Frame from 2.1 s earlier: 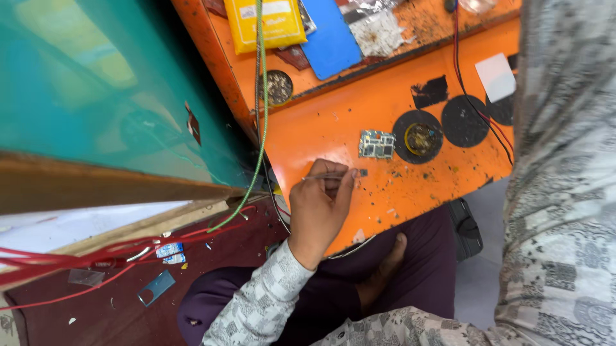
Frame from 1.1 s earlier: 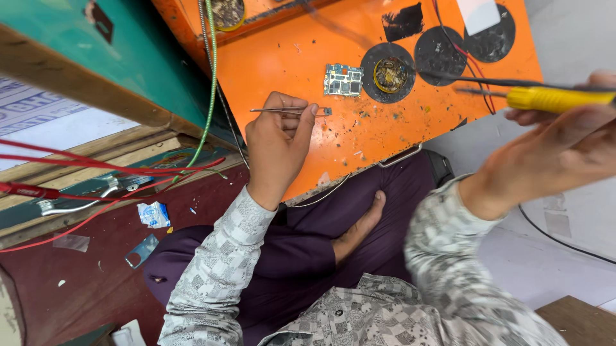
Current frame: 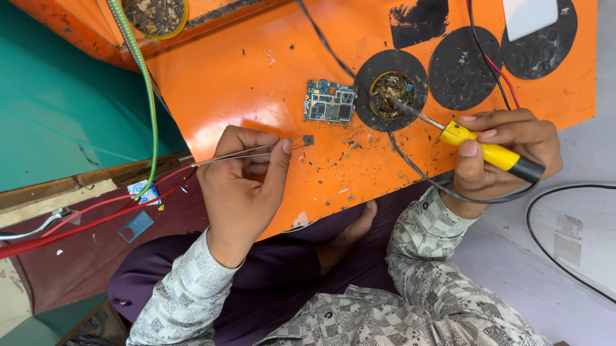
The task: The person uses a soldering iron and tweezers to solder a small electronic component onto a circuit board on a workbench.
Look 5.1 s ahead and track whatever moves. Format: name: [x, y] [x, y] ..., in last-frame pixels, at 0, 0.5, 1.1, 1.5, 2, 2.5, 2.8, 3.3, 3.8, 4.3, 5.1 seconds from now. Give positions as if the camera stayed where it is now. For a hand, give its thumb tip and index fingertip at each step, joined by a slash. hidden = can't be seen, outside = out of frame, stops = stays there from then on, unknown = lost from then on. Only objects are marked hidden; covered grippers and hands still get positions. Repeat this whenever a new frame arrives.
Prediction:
yellow-handled soldering iron: [467, 140] [458, 144] [418, 168] [399, 162] [394, 160] [394, 160] [395, 159] [393, 157] stops
metal tweezers: [248, 153] [246, 152] [251, 146] [254, 145] [257, 142] stops
left hand: [286, 143]/[272, 145] [286, 142]/[272, 144] [288, 137]/[277, 143] [291, 137]/[284, 143] [294, 136]/[286, 139] stops
right hand: [472, 139]/[497, 129] [453, 149]/[478, 135] [397, 176]/[419, 167] [384, 169]/[405, 154] [382, 166]/[401, 152] [383, 166]/[399, 151] [383, 165]/[400, 150] [382, 166]/[400, 149] stops

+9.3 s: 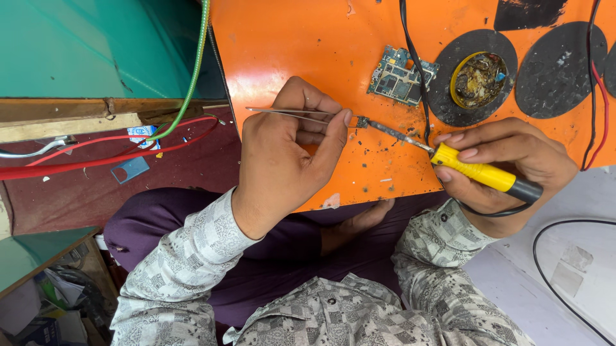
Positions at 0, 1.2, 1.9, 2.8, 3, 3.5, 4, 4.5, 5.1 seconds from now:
yellow-handled soldering iron: [454, 160] [453, 165] [455, 163] [450, 168] [450, 168] [450, 166] [450, 166] [449, 169] [451, 173]

